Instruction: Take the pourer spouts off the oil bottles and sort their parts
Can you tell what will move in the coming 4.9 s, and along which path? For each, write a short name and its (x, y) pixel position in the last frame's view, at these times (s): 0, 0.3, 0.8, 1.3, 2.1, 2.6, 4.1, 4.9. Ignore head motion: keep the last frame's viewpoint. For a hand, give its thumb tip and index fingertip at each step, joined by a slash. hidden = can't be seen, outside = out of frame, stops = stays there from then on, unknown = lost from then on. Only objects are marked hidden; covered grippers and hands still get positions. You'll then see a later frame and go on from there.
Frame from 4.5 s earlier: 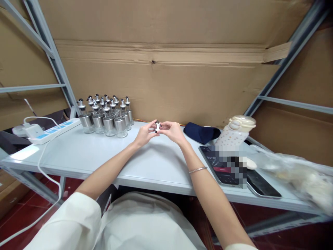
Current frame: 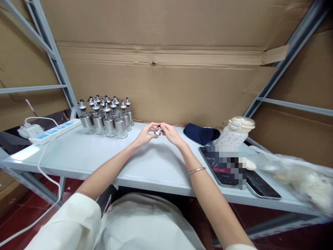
glass oil bottle with steel sleeve: (121, 126) (121, 126) (121, 126) (121, 126) (140, 132) (159, 144) (160, 145) (150, 138)
steel pourer spout: (158, 131) (158, 131) (156, 129) (157, 130) (165, 121) (165, 120) (163, 125) (152, 122)
black spout lever: hidden hidden (159, 125) (161, 125) (170, 116) (170, 115) (164, 117) (152, 116)
small black spout cap: hidden hidden hidden hidden (171, 115) (173, 115) (166, 117) (154, 115)
black spout stopper: (156, 133) (156, 133) (154, 131) (155, 132) (162, 124) (162, 124) (162, 129) (151, 126)
left hand: (158, 137)/(160, 126) (159, 137)/(159, 127) (158, 133)/(158, 125) (159, 135)/(161, 126) (144, 119)/(141, 115) (164, 134)/(162, 114) (167, 142)/(161, 123) (156, 137)/(150, 121)
right hand: (160, 124)/(157, 130) (160, 124)/(155, 128) (154, 130)/(155, 126) (158, 128)/(156, 129) (168, 116)/(164, 114) (166, 116)/(166, 112) (162, 122)/(158, 129) (157, 124)/(152, 121)

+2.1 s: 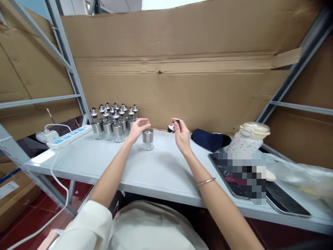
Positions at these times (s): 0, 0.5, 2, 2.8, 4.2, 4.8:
glass oil bottle with steel sleeve: (148, 138) (167, 150) (168, 151) (158, 144) (129, 133) (129, 133)
steel pourer spout: (172, 127) (172, 125) (171, 131) (159, 128) (127, 117) (127, 117)
black spout lever: (177, 122) (178, 121) (171, 123) (159, 121) (127, 113) (129, 113)
small black spout cap: (178, 122) (180, 121) (174, 123) (161, 121) hidden hidden
black spout stopper: (170, 130) (169, 130) (170, 135) (158, 132) hidden hidden
left hand: (151, 125)/(148, 121) (172, 140)/(169, 120) (175, 148)/(168, 129) (163, 143)/(157, 127) (173, 205)/(182, 193) (126, 116)/(120, 107)
right hand: (176, 122)/(172, 120) (174, 122)/(173, 118) (170, 129)/(165, 135) (165, 130)/(160, 127) (152, 187)/(145, 174) (156, 182)/(148, 173)

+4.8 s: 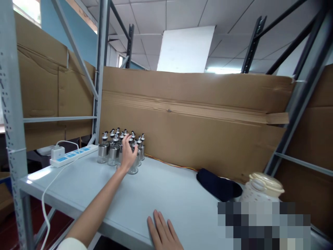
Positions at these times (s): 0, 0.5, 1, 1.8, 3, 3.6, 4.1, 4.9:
glass oil bottle with steel sleeve: (133, 162) (135, 165) (162, 186) (170, 201) (173, 216) (170, 219) (172, 230) (164, 213)
steel pourer spout: (134, 144) (138, 146) (164, 163) (174, 173) (177, 179) (179, 187) (180, 188) (205, 184)
black spout lever: (138, 141) (138, 142) (165, 157) (176, 167) (180, 171) (182, 180) (182, 179) (214, 199)
small black spout cap: hidden hidden hidden hidden (181, 171) (184, 184) (184, 179) (212, 202)
black spout stopper: hidden hidden hidden hidden hidden hidden (178, 199) (198, 177)
left hand: (136, 145)/(132, 136) (138, 149)/(136, 144) (171, 171)/(167, 169) (172, 218)/(180, 204) (163, 238)/(181, 221) (156, 240)/(178, 230) (153, 246)/(181, 243) (147, 231)/(171, 226)

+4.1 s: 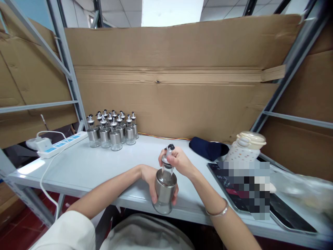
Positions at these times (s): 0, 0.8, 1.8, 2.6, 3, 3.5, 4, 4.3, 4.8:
glass oil bottle with steel sleeve: (165, 191) (156, 180) (127, 140) stops
steel pourer spout: (169, 157) (194, 149) (166, 138) (158, 156) (160, 159) (162, 156) (160, 152) stops
black spout lever: (170, 148) (202, 160) (172, 138) hidden hidden (171, 150) (175, 152) (172, 150) (173, 149)
small black spout cap: (172, 147) (199, 164) hidden hidden hidden hidden hidden hidden hidden
black spout stopper: (167, 167) (187, 144) (162, 138) (160, 154) stops
left hand: (150, 206)/(174, 199) (143, 196)/(164, 188) (137, 152)/(129, 156) (163, 166)/(159, 163) (167, 167)/(162, 169) (171, 165)/(166, 160) (165, 157)/(160, 151) (164, 159)/(163, 153) (165, 159)/(165, 155)
right hand: (165, 157)/(162, 168) (182, 148)/(183, 141) (164, 141)/(165, 135) (160, 158)/(158, 155) (158, 153)/(161, 158) (171, 147)/(170, 149) (182, 154)/(176, 153) (177, 155)/(170, 153) (166, 148)/(166, 154)

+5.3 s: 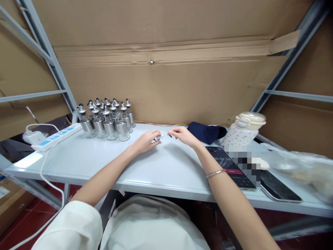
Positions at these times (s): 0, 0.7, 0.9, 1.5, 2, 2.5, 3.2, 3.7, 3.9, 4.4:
steel pourer spout: (158, 138) (158, 139) (159, 139) (160, 139) (160, 139) (160, 140) (159, 141) (160, 137) (160, 136) (163, 133)
black spout stopper: (155, 140) (154, 140) (155, 137) (158, 137) (158, 137) (158, 138) (158, 138) (162, 134) (162, 133) (167, 133)
left hand: (161, 143)/(162, 139) (159, 145)/(161, 137) (158, 145)/(158, 137) (158, 142)/(161, 138) (159, 142)/(162, 138) (159, 142)/(162, 138) (159, 143)/(165, 128) (159, 137)/(162, 129) (159, 136)/(161, 130) (159, 134)/(159, 132)
right hand: (168, 133)/(170, 138) (174, 144)/(172, 145) (174, 145)/(173, 145) (176, 146)/(172, 148) (176, 147)/(173, 149) (171, 146)/(173, 147) (160, 138)/(162, 139) (163, 134)/(164, 136) (164, 134)/(161, 133) (166, 129)/(164, 134)

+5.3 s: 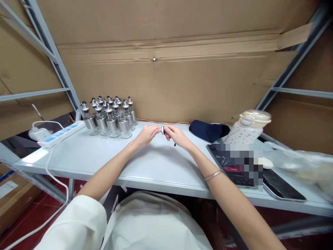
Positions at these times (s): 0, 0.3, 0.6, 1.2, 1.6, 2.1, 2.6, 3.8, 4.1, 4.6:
steel pourer spout: (161, 130) (157, 130) (154, 131) (158, 133) (163, 133) (159, 130) (149, 131) (142, 146) stops
black spout stopper: (164, 131) (160, 130) (158, 132) (161, 133) (166, 132) (163, 130) (172, 122) (157, 132) (149, 124) (152, 133)
left hand: (160, 129)/(156, 136) (157, 125)/(151, 134) (156, 125)/(148, 133) (160, 129)/(152, 136) (161, 133)/(159, 137) (158, 130)/(155, 135) (147, 131)/(149, 130) (158, 136)/(160, 130) (152, 127)/(151, 125) (147, 134)/(154, 135)
right hand: (164, 127)/(167, 135) (161, 131)/(164, 135) (160, 133)/(160, 135) (162, 131)/(164, 137) (165, 128)/(169, 136) (163, 127)/(164, 135) (172, 124)/(174, 123) (164, 136)/(157, 132) (165, 133)/(160, 128) (167, 130)/(164, 127)

